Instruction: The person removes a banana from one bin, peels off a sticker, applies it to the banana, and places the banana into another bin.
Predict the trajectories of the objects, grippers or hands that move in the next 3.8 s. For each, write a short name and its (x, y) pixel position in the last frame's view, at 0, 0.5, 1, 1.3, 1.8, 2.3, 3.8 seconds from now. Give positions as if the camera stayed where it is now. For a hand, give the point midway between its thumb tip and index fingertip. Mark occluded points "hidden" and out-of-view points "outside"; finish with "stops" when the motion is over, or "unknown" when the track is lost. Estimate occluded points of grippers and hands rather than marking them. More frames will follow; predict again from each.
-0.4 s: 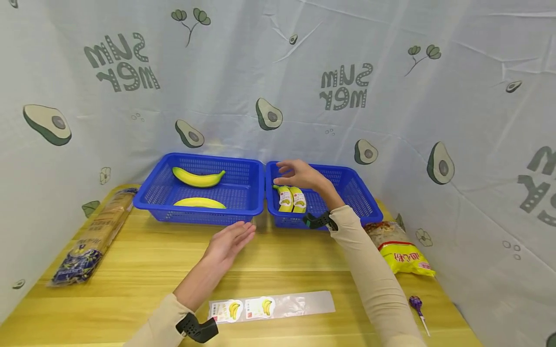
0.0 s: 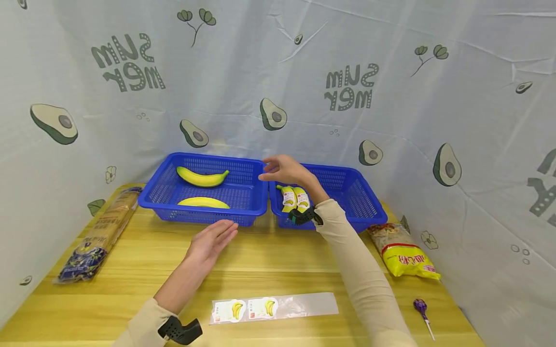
left hand: (235, 225) (210, 217) (192, 210) (180, 206) (155, 201) stops
right hand: (270, 170) (255, 169) (244, 168) stops

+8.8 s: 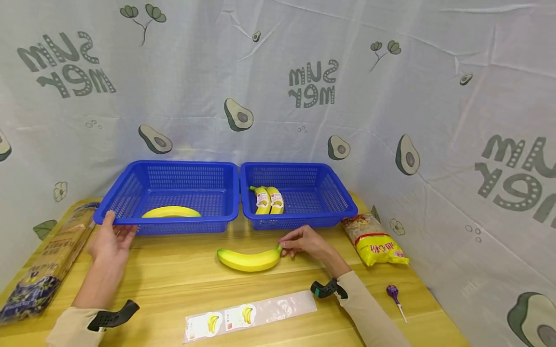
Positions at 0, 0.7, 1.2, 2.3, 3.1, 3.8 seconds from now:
sticker backing strip: (253, 315) (253, 315) (253, 315) (253, 315) (253, 305) (256, 284)
white banana label sticker: (241, 317) (241, 317) (241, 317) (241, 317) (243, 308) (251, 286)
left hand: (120, 212) (178, 231) (215, 253) (248, 321) (248, 315) (259, 287)
right hand: (290, 247) (290, 247) (290, 244) (285, 248) (280, 249) (263, 271)

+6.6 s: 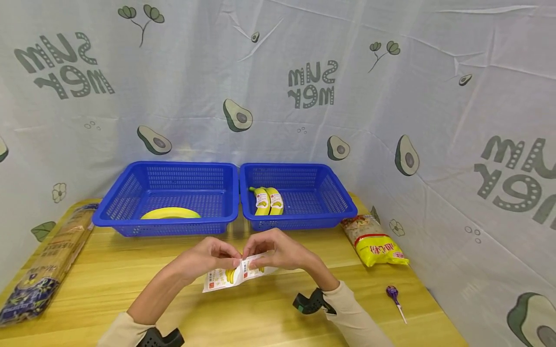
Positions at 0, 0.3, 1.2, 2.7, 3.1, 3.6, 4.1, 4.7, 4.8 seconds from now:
sticker backing strip: (252, 269) (252, 269) (252, 269) (264, 304) stops
white banana label sticker: (255, 268) (255, 268) (257, 266) (263, 260) (258, 264) (254, 261) stops
left hand: (250, 268) (253, 270) (252, 263) (251, 289) (254, 265) (251, 262) (247, 262) stops
right hand: (256, 266) (256, 266) (259, 262) (264, 254) (260, 256) (262, 256) stops

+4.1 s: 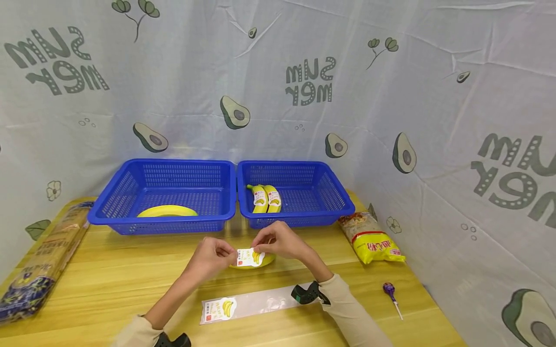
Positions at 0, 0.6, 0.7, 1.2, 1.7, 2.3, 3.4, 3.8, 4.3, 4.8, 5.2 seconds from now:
yellow banana: (247, 260) (247, 260) (247, 260) (247, 260) (248, 261) (247, 260) (248, 260) (248, 257) (253, 259) (256, 261) (267, 264)
white banana label sticker: (250, 257) (249, 258) (250, 259) (249, 258) (249, 262) (249, 260) (250, 259) (251, 255) (257, 256) (258, 258) (267, 256)
left hand: (245, 260) (244, 263) (244, 263) (245, 263) (253, 263) (252, 263) (247, 264) (250, 263) (258, 272) (264, 278) (260, 255)
right hand: (263, 251) (262, 252) (262, 252) (262, 253) (259, 260) (261, 263) (263, 258) (271, 244) (270, 245) (269, 246) (275, 245)

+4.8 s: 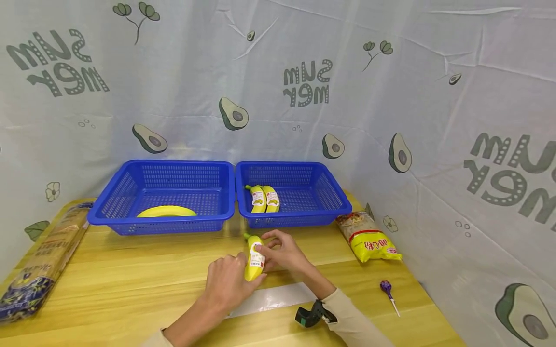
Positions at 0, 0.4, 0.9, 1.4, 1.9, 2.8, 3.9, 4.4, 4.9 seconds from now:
yellow banana: (255, 259) (266, 263) (287, 266) (299, 260) (299, 245) (292, 205) (283, 178) (282, 180) (282, 185)
white banana label sticker: (257, 256) (266, 255) (285, 258) (297, 251) (298, 235) (292, 198) (283, 172) (283, 174) (283, 180)
left hand: (263, 276) (259, 254) (250, 229) (256, 224) (255, 218) (252, 215) stops
right hand: (268, 245) (274, 244) (289, 246) (300, 238) (301, 222) (297, 186) (289, 161) (290, 166) (290, 172)

